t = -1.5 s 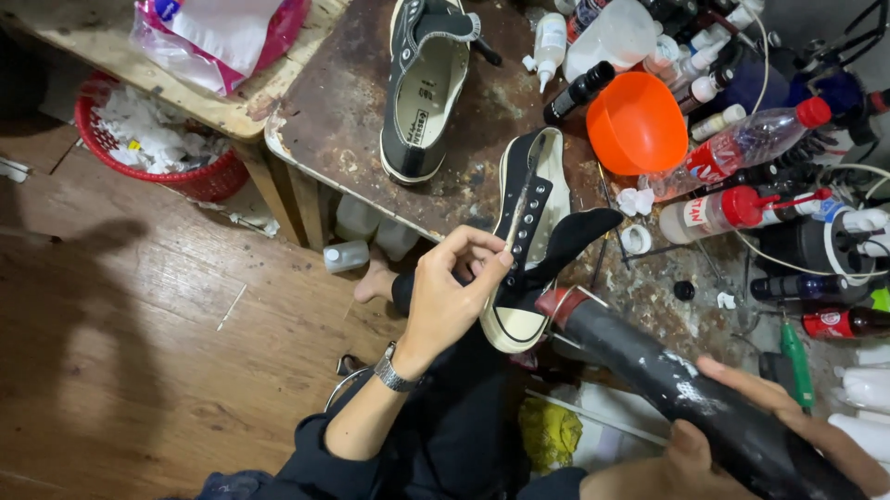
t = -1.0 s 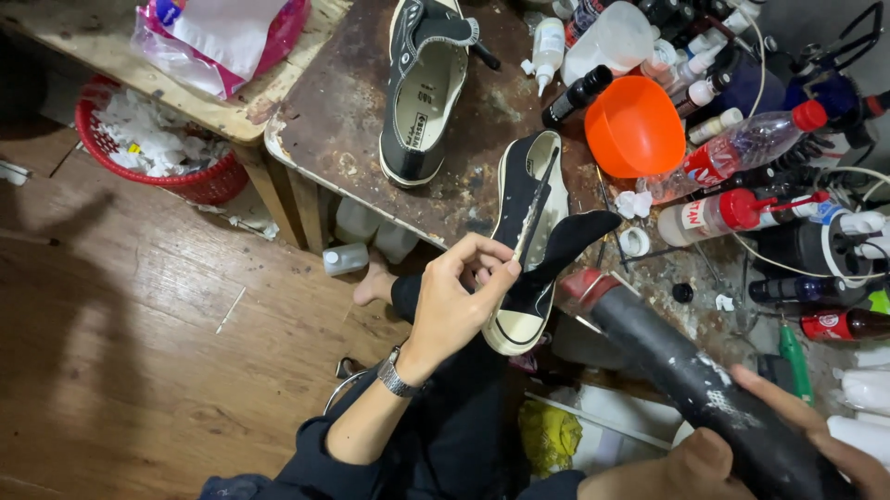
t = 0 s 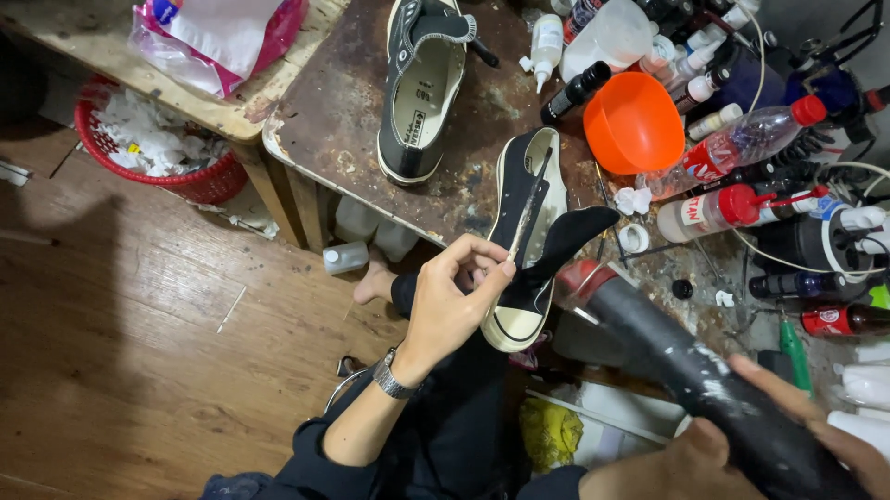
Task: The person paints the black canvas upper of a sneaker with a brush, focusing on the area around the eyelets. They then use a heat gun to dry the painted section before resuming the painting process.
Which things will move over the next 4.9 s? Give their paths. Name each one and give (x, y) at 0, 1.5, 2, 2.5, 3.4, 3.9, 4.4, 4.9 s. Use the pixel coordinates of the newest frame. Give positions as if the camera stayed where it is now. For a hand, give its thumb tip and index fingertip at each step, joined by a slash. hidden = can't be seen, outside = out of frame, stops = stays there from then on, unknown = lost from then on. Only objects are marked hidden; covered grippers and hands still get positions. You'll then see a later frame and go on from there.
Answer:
black heat gun with red nozzle: (712, 386) (830, 363) (832, 376) (837, 385) (828, 377) (749, 407) (805, 379) (760, 352)
paintbrush with pale wooden handle: (523, 229) (521, 265) (532, 247) (532, 247) (534, 257) (516, 264) (477, 257) (468, 274)
left hand: (510, 263)/(509, 264) (524, 269)/(520, 268) (529, 272)/(524, 271) (529, 274)/(523, 272) (533, 276)/(527, 275) (514, 274)/(511, 272) (472, 283)/(470, 281) (464, 300)/(463, 297)
right hand: (716, 399)/(781, 399) (839, 367)/outside (831, 392)/outside (842, 398)/outside (818, 384)/outside (720, 411)/(839, 420) (846, 395)/(880, 394) (795, 343)/(815, 371)

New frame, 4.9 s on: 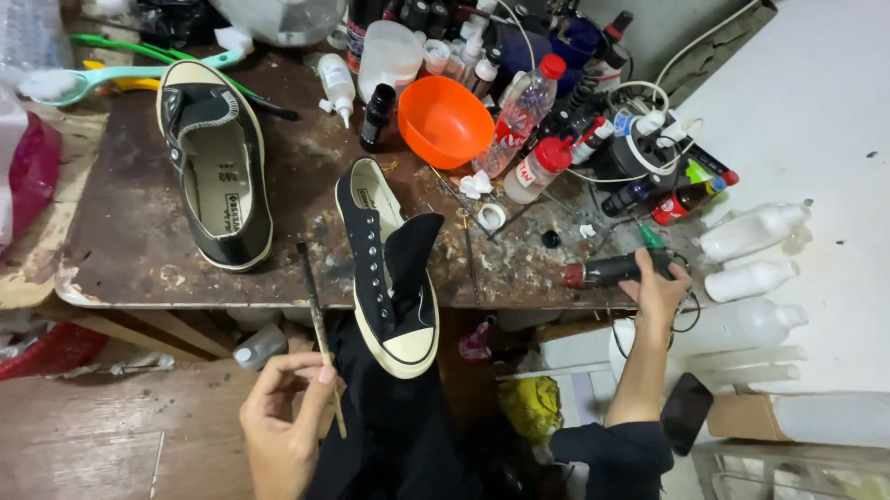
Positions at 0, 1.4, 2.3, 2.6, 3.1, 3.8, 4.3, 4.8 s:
paintbrush with pale wooden handle: (323, 340) (522, 360) (446, 339) (449, 348) (442, 381) (467, 372) (472, 370) (492, 360)
left hand: (329, 368)/(328, 364) (354, 338)/(350, 346) (368, 324)/(350, 332) (352, 325)/(354, 295) (364, 303)/(368, 296) (394, 307)/(387, 314) (367, 308)/(394, 294) (367, 308)/(393, 272)
right hand: (642, 250)/(668, 264) (526, 361)/(515, 349) (398, 321)/(429, 320) (415, 332)/(432, 328) (382, 378)/(430, 362) (392, 370)/(442, 358) (392, 379)/(443, 358) (440, 374)/(475, 342)

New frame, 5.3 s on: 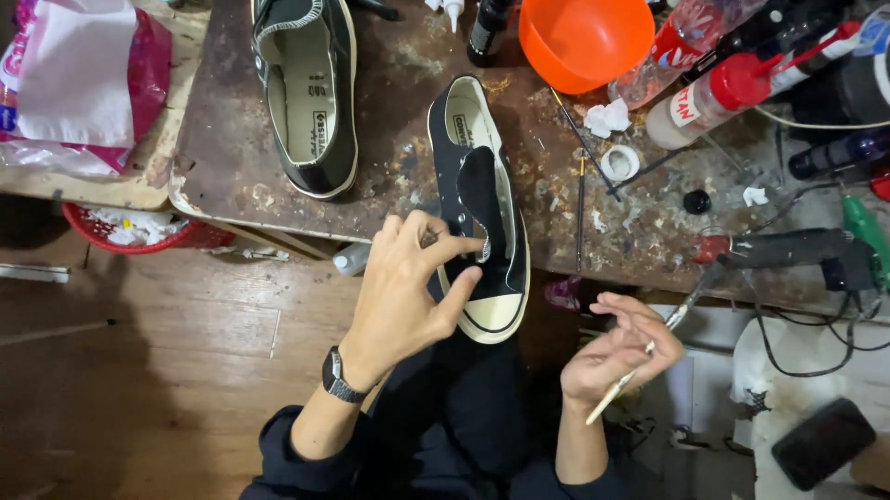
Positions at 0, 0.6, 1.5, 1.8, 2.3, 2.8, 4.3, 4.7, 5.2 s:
paintbrush with pale wooden handle: (654, 344) (585, 322) (596, 298) (578, 247) (571, 263) (565, 269) (830, 326) (781, 340) (725, 342)
black canvas sneaker with raised tongue: (480, 208) (488, 207) (487, 207) (485, 206) (480, 205) (477, 208) (501, 205) (499, 207) (493, 211)
left hand: (475, 270)/(483, 245) (477, 285)/(482, 251) (479, 284)/(486, 238) (477, 291)/(489, 239) (475, 288)/(484, 235) (469, 291)/(484, 248) (488, 274)/(499, 207) (479, 256)/(481, 243) (473, 267)/(473, 253)
right hand: (645, 362)/(639, 325) (500, 322)/(552, 300) (517, 285)/(562, 278) (477, 245)/(538, 234) (503, 253)/(531, 259) (503, 260)/(528, 276) (780, 281)/(784, 277) (739, 293)/(735, 287) (688, 302)/(688, 297)

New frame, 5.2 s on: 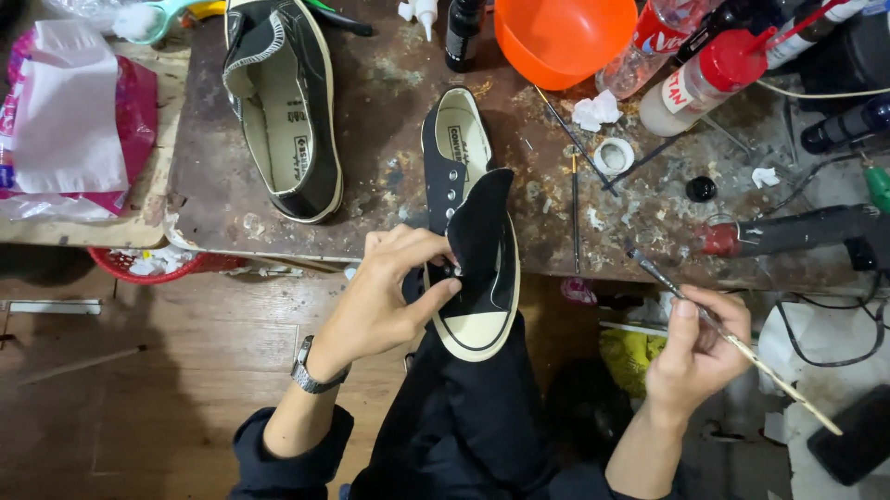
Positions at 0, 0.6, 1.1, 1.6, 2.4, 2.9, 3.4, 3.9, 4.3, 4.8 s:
paintbrush with pale wooden handle: (733, 340) (741, 345) (846, 263) (808, 173) (715, 373) (592, 389) (591, 392) (570, 374) (555, 355) (552, 351)
black canvas sneaker with raised tongue: (471, 225) (463, 227) (474, 224) (480, 222) (447, 225) (419, 245) (445, 255) (449, 238) (441, 239) (452, 234)
left hand: (457, 284)/(456, 269) (459, 271)/(453, 231) (453, 272)/(457, 227) (454, 277)/(454, 231) (432, 255)/(461, 258) (398, 214)/(443, 230) (489, 200)/(505, 134) (530, 170)/(548, 135) (539, 174)/(552, 178) (552, 178)/(573, 179)
right hand: (690, 299)/(691, 294) (695, 303)/(696, 297) (787, 237)/(776, 227) (752, 171)/(744, 177) (686, 322)/(664, 320) (554, 367)/(569, 356) (551, 367)/(566, 359) (533, 352)/(550, 341) (524, 321)/(535, 324) (510, 330)/(538, 311)

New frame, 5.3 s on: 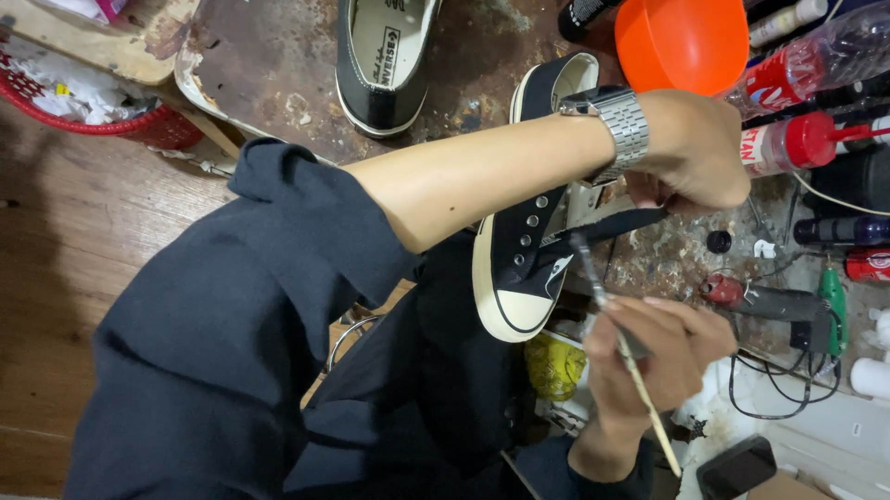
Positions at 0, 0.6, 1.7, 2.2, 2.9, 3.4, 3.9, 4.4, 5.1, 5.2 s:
paintbrush with pale wooden handle: (624, 353) (634, 359) (624, 358) (616, 360) (614, 361) (605, 360) (602, 364) (613, 362) (612, 363) (605, 365)
left hand: (682, 196)/(686, 197) (678, 194)/(678, 195) (675, 193)/(687, 178) (677, 196)/(692, 195) (677, 201)/(702, 194) (677, 200)/(692, 180) (680, 199)/(696, 199) (679, 198)/(696, 177) (679, 195)/(693, 185) (674, 198)/(692, 185)
right hand: (598, 319)/(619, 313) (600, 317)/(622, 317) (601, 307)/(615, 310) (593, 312)/(599, 317) (585, 307)/(595, 312) (584, 305)/(590, 311) (578, 321)/(597, 316) (593, 311)/(599, 318) (579, 313)/(593, 314) (578, 313)/(594, 314)

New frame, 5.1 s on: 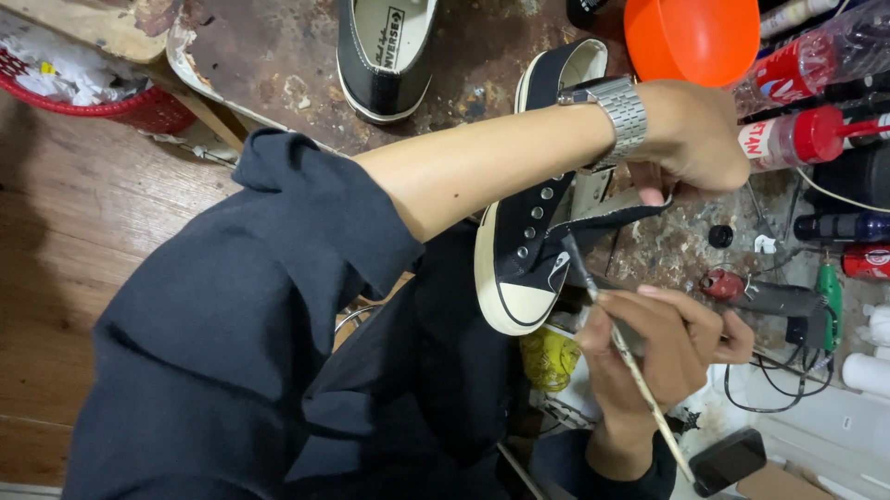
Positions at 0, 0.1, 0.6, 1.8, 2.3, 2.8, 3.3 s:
paintbrush with pale wooden handle: (627, 357) (619, 359) (627, 354) (651, 350) (768, 425) (769, 287) (787, 251)
black canvas sneaker with raised tongue: (538, 200) (539, 200) (539, 200) (540, 200) (573, 203) (614, 212) (617, 211)
left hand: (687, 186)/(701, 177) (682, 190)/(700, 177) (686, 186)/(703, 191) (686, 192)/(705, 192) (710, 186)/(714, 189) (731, 209)/(725, 173) (732, 202)/(728, 168)
right hand: (584, 305)/(597, 306) (582, 305)/(598, 306) (597, 306)/(601, 305) (629, 294)/(635, 310) (725, 369)/(725, 365) (704, 273)/(713, 243) (839, 303)/(856, 327)

